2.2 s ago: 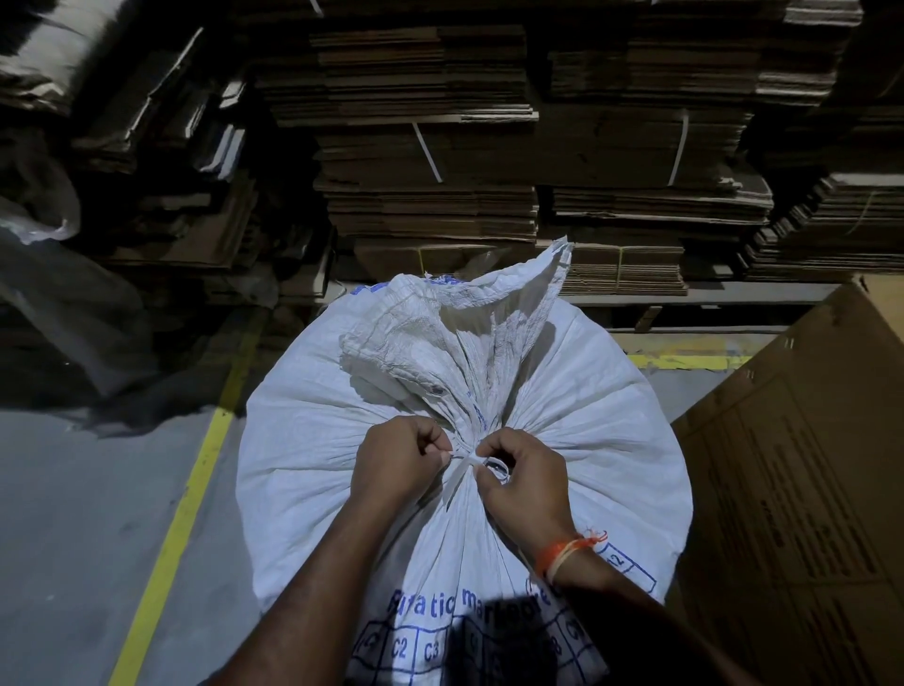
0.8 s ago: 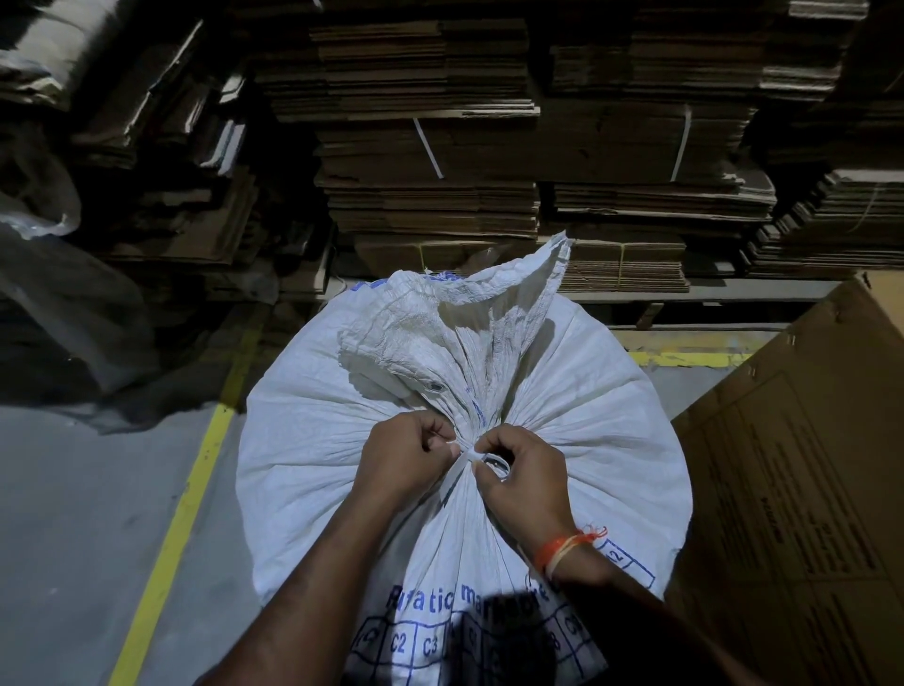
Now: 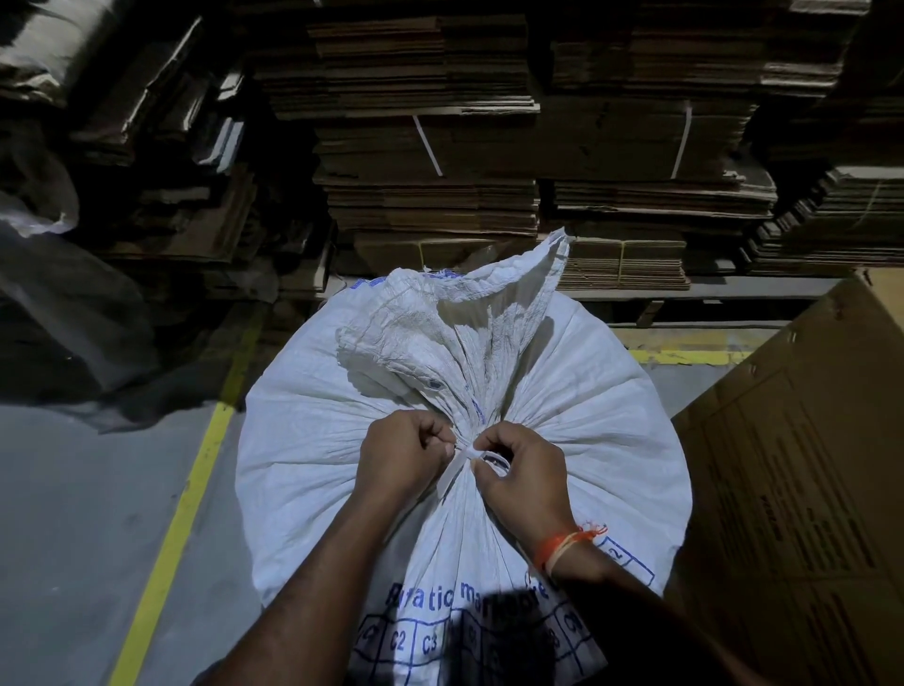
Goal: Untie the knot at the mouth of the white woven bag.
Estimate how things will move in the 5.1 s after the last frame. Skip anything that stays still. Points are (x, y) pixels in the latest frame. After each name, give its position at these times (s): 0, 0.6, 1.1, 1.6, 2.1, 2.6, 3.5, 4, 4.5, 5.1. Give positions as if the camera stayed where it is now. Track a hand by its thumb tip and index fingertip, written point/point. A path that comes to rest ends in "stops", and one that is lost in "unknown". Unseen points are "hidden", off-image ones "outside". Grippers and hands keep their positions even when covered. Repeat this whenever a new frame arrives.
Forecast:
left hand: (444, 450)/(452, 451) (455, 457)/(458, 448) (454, 452)/(460, 442) (465, 451)/(462, 437) (467, 452)/(464, 437) (478, 463)/(463, 451) (477, 462)/(465, 454) stops
right hand: (480, 461)/(477, 453) (477, 464)/(488, 459) (481, 466)/(487, 471) (503, 475)/(503, 476) (505, 470)/(518, 470) (507, 460)/(505, 471) (504, 458)/(505, 471) (499, 456)/(500, 471) (493, 458)/(496, 473) (501, 469)/(501, 475)

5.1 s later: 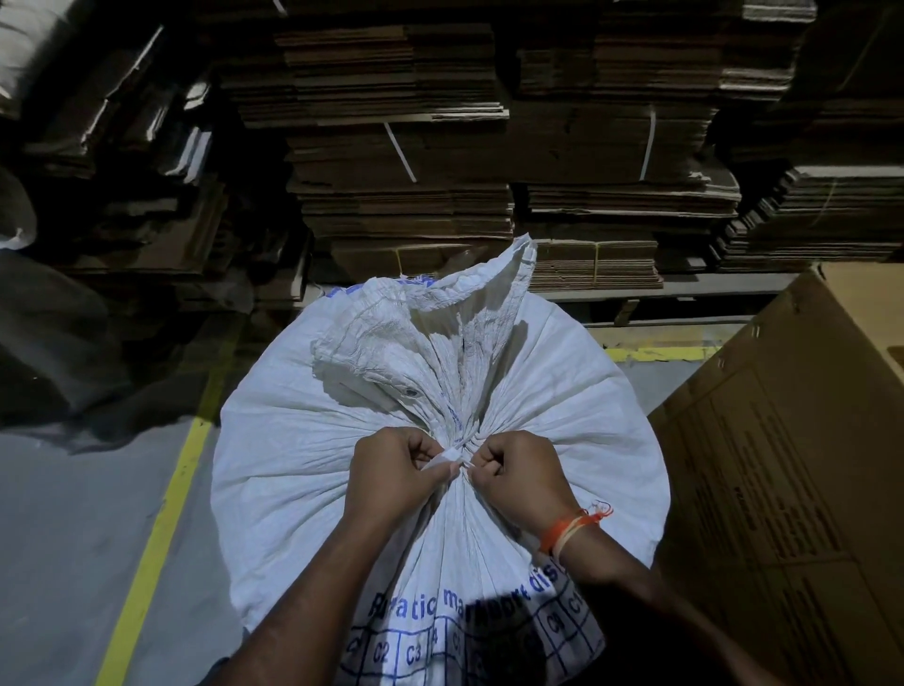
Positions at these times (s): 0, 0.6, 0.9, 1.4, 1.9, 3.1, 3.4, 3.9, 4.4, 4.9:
white tie strip: (455, 455) (453, 456) (451, 453) (448, 454) (449, 457) (450, 455) (451, 453) (454, 468) (480, 479) (588, 560)
left hand: (461, 467)/(442, 465) (459, 467)/(439, 467) (456, 465)/(439, 467) (452, 466)/(436, 467) (452, 470)/(439, 468) (451, 469)/(436, 468) (450, 467)/(437, 468) (461, 485)/(444, 481) (475, 461)/(447, 477) (498, 470)/(505, 443)
right hand: (479, 473)/(480, 480) (474, 465)/(475, 477) (488, 476)/(494, 486) (494, 475)/(496, 488) (475, 472)/(475, 484) (477, 475)/(481, 486) (504, 481)/(503, 495) (485, 433)/(496, 471) (501, 446)/(502, 451) (599, 486)/(594, 498)

